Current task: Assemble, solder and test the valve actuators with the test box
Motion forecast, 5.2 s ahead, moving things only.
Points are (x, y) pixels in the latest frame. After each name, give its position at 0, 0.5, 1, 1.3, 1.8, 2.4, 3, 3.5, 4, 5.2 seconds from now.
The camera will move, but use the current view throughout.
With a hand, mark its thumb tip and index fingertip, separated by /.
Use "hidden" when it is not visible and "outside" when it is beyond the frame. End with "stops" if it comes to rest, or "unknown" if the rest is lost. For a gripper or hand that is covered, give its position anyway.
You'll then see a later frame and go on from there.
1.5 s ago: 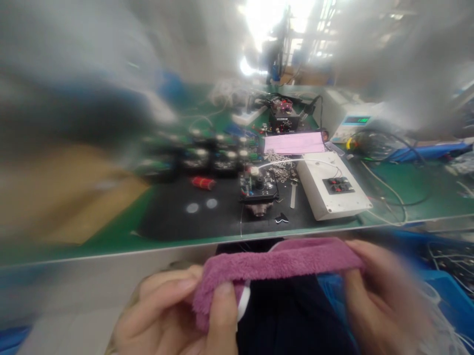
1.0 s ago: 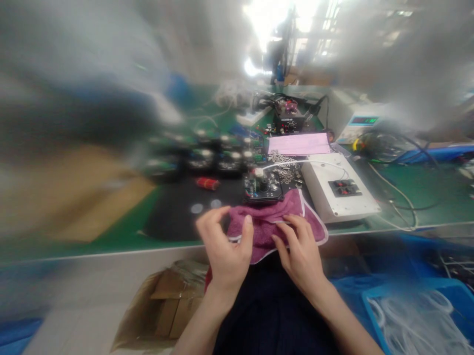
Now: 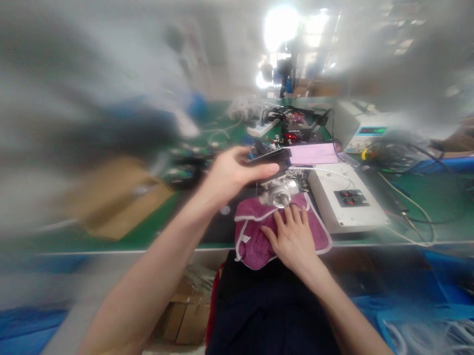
black valve actuator with metal valve: (276, 174) (281, 201) (282, 205) (280, 201) stops
left hand: (277, 168)/(265, 154) (287, 196)/(271, 177) (292, 206)/(274, 186) (288, 199)/(274, 182) (282, 194)/(273, 181) stops
right hand: (264, 228)/(272, 212) (292, 225)/(298, 208) (299, 213)/(306, 194) (294, 192)/(295, 183) (293, 194)/(293, 185) stops

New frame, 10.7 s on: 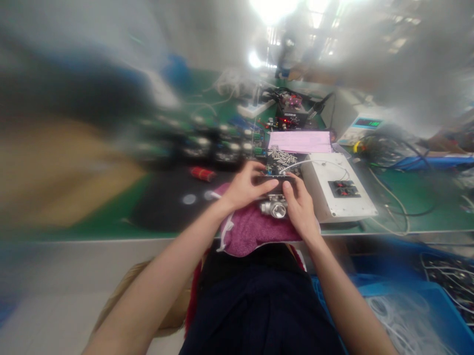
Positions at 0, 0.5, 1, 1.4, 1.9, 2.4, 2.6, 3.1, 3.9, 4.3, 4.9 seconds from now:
black valve actuator with metal valve: (276, 190) (276, 190) (277, 190) (276, 190) (276, 190) (276, 190) (276, 190) (278, 190) (290, 190) (287, 189) (286, 188)

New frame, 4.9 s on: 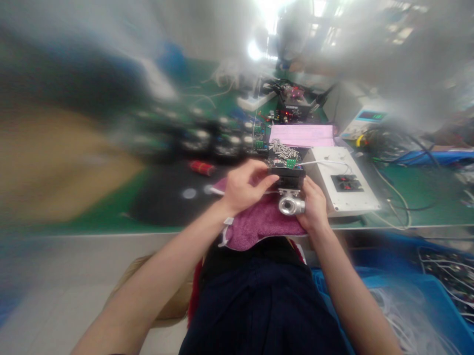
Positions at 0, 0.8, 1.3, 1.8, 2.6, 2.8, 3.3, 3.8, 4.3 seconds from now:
left hand: (277, 180)/(267, 172) (279, 188)/(269, 171) (273, 185)/(270, 169) (272, 183)/(271, 168) (267, 177)/(269, 170) (267, 176)/(269, 170) (266, 176)/(268, 170) (269, 180)/(271, 169) (274, 187)/(273, 169)

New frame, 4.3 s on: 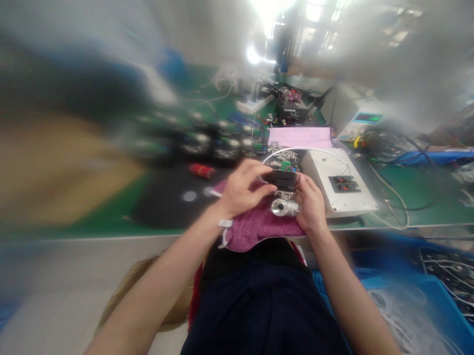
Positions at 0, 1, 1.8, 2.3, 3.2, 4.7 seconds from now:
right hand: (302, 175)/(296, 174) (336, 156)/(335, 153) (326, 160)/(324, 156) (325, 160)/(324, 156) (326, 161)/(325, 158) (342, 156)/(341, 154)

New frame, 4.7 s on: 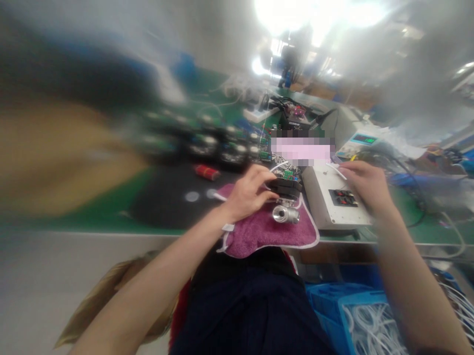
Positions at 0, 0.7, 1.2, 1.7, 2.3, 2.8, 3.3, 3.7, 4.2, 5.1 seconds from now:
right hand: (341, 171)/(340, 169) (342, 176)/(343, 173) (343, 175)/(343, 172) (343, 175)/(344, 173) (342, 176)/(344, 173) (318, 172)/(314, 171) (295, 179)/(290, 172) (297, 179)/(295, 172) (297, 179)/(295, 172) (295, 177)/(291, 170)

